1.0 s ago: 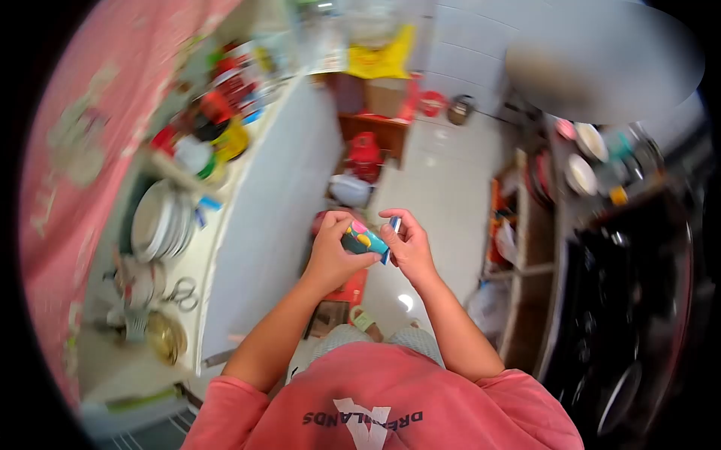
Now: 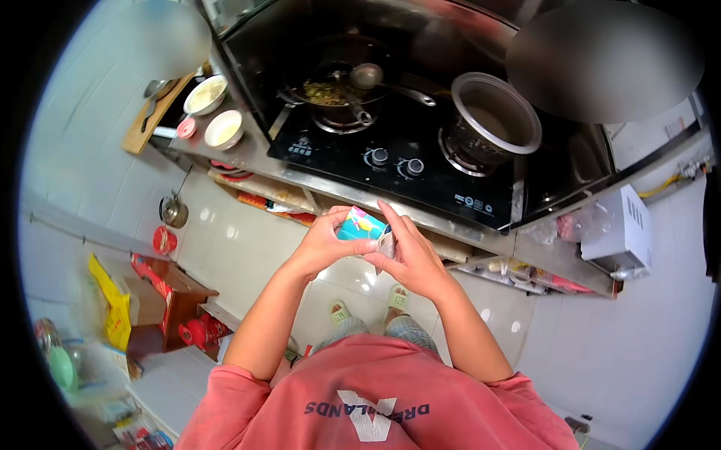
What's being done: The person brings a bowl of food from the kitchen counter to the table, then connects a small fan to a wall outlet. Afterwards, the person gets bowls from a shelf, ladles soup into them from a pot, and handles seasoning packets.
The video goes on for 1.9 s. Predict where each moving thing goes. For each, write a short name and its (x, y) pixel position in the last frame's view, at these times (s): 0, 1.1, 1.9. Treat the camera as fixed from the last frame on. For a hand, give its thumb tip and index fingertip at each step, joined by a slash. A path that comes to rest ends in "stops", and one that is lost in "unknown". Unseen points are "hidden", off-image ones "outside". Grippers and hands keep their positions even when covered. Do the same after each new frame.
teal packet with colorful print: (360, 226) (451, 140) (452, 102)
white packet with blue markings: (386, 243) (521, 172) (526, 148)
left hand: (374, 246)/(369, 225) (455, 131)/(444, 128) (455, 105)/(449, 110)
right hand: (371, 258)/(385, 204) (527, 167)/(520, 176) (535, 142)/(540, 152)

